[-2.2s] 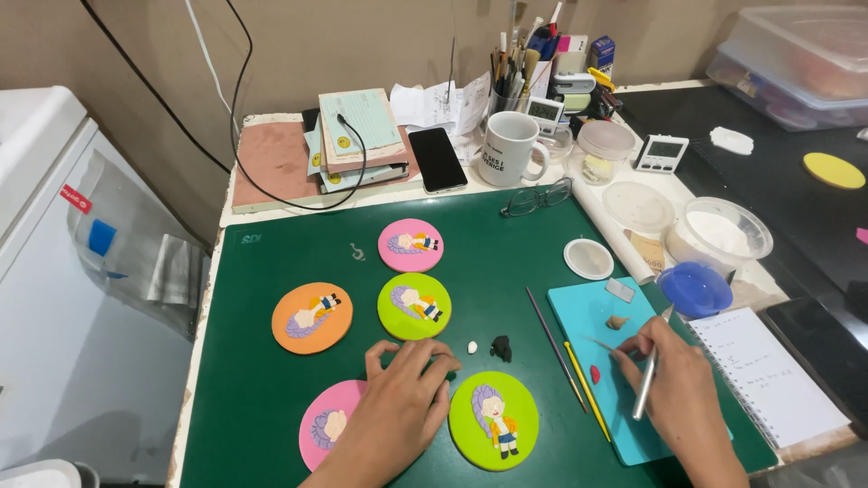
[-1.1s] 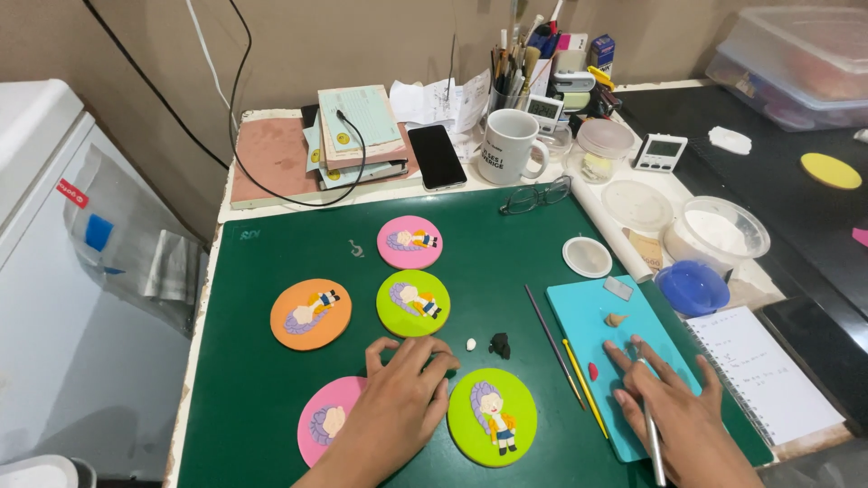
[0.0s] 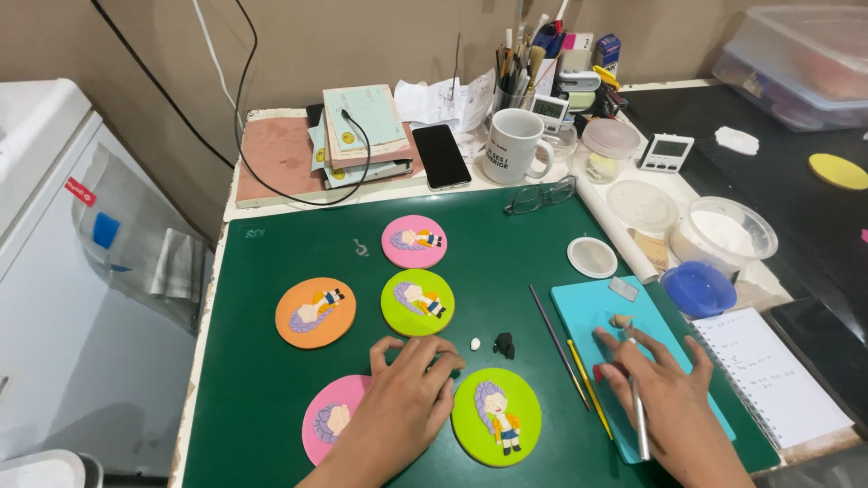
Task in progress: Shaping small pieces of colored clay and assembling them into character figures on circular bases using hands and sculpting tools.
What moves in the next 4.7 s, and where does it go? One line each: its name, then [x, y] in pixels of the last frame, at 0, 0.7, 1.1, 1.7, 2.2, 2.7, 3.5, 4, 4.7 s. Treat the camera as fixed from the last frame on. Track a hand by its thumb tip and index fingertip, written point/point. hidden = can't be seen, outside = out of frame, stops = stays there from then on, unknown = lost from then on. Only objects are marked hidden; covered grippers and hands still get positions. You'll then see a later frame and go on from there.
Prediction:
silver craft knife: [637, 404] [643, 409] [657, 406] [638, 404] [636, 406] [632, 406] [633, 437] [534, 450] [536, 453]
left hand: [445, 386]/[461, 368] [445, 385]/[462, 368] [445, 385]/[461, 369] [447, 387]/[463, 369] [445, 386]/[462, 369] [445, 386]/[461, 369] [457, 396]/[471, 365] [454, 410]/[477, 386] [456, 417]/[480, 396]
right hand: [608, 367]/[605, 371] [618, 366]/[608, 375] [628, 358]/[613, 354] [610, 376]/[612, 373] [609, 378]/[612, 379] [605, 379]/[611, 383] [587, 397]/[588, 392] [523, 441]/[513, 439] [522, 439]/[514, 436]

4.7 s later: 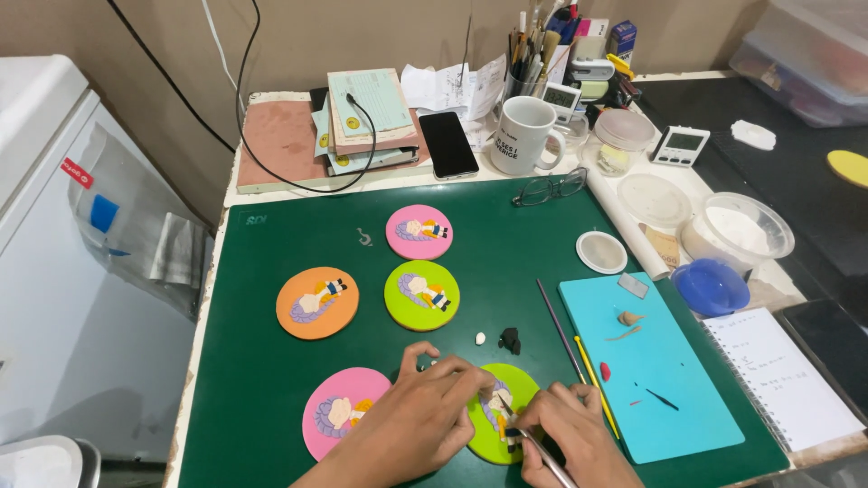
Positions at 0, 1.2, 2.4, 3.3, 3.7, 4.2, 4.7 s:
silver craft knife: [542, 453] [568, 448] [571, 446] [569, 449] [570, 447] [704, 387] [660, 391]
right hand: [529, 438]/[520, 435] [524, 426]/[519, 421] [532, 422]/[527, 420] [526, 426]/[519, 425] [527, 425]/[522, 422] [654, 362]/[643, 361] [632, 373]/[626, 375]

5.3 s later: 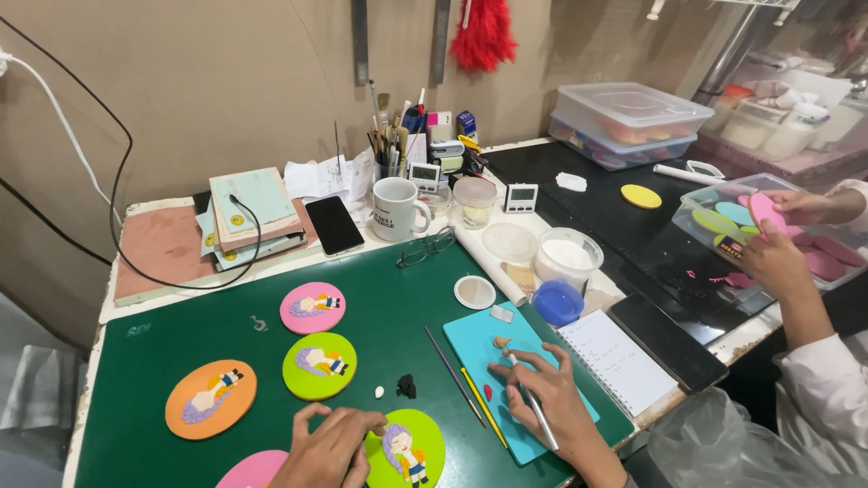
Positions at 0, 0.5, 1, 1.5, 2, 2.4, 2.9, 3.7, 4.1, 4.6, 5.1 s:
silver craft knife: [533, 400] [530, 394] [551, 393] [545, 404] [542, 410] [542, 403] [543, 406] [532, 402] stops
left hand: [352, 450]/[382, 427] [356, 449]/[383, 429] [359, 450]/[384, 428] [359, 455]/[383, 432] [371, 462]/[389, 431] [361, 454]/[381, 431] [362, 455]/[380, 431] [360, 452]/[381, 429] [363, 456]/[383, 432] [364, 468]/[385, 440] [393, 473]/[386, 443]
right hand: [507, 386]/[503, 388] [506, 383]/[506, 387] [544, 375]/[522, 351] [514, 374]/[504, 362] [510, 388]/[512, 382] [511, 378]/[494, 370] [514, 377]/[496, 375] [504, 381]/[487, 363] [502, 383]/[486, 371] stops

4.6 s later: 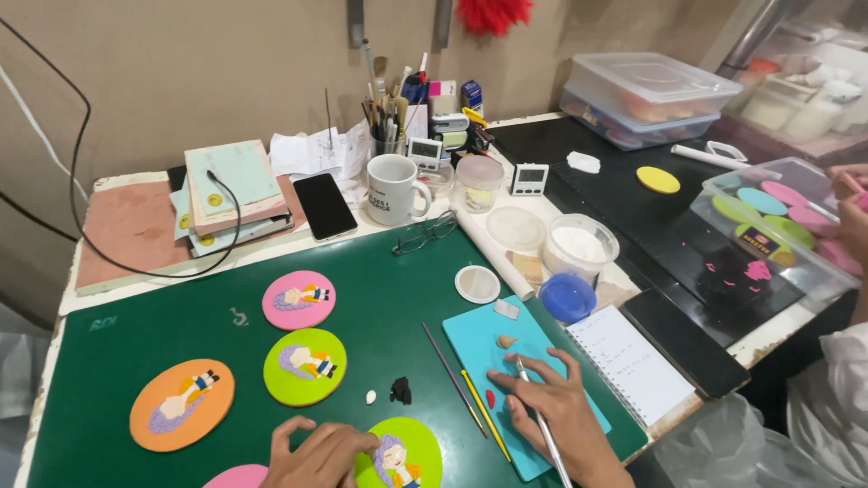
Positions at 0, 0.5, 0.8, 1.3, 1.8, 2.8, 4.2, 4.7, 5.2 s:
silver craft knife: [541, 422] [538, 423] [532, 412] [551, 411] [549, 405] [540, 413] [534, 429] stops
left hand: [354, 480]/[378, 449] [385, 486]/[378, 452] [390, 480]/[380, 449] [350, 472]/[382, 453] [367, 478]/[382, 463] [353, 469]/[376, 458] [364, 479]/[380, 454] stops
right hand: [508, 394]/[490, 378] [505, 395]/[488, 382] [499, 395]/[498, 396] [518, 382]/[514, 388] [514, 381]/[518, 382] [514, 387]/[504, 388] [507, 402]/[510, 403] [505, 404]/[508, 408] [505, 406]/[509, 411]

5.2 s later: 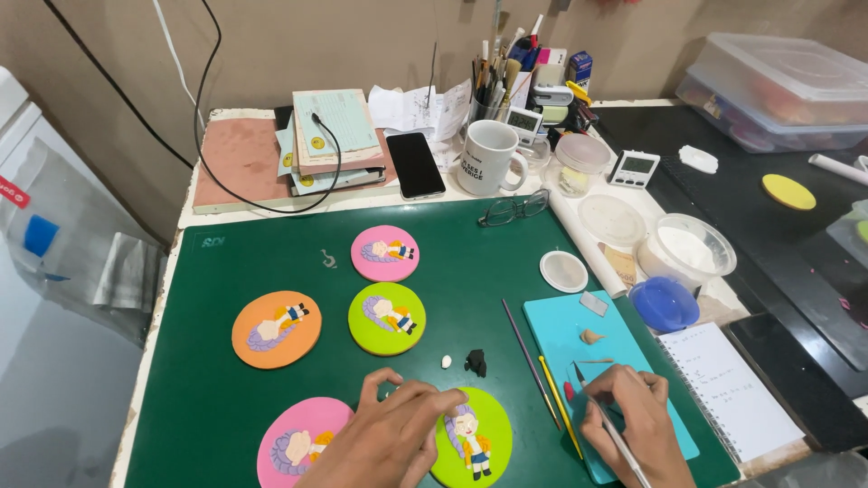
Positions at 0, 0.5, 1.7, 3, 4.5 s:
silver craft knife: [612, 431] [516, 473] [546, 442] [512, 439] [512, 473]
left hand: [431, 440]/[459, 403] [456, 467]/[463, 407] [426, 446]/[461, 414] outside/[458, 387] [456, 467]/[458, 442]
right hand: [586, 403]/[588, 409] [505, 451]/[501, 470] [525, 420]/[503, 424] [475, 427]/[476, 421] [506, 454]/[500, 470]

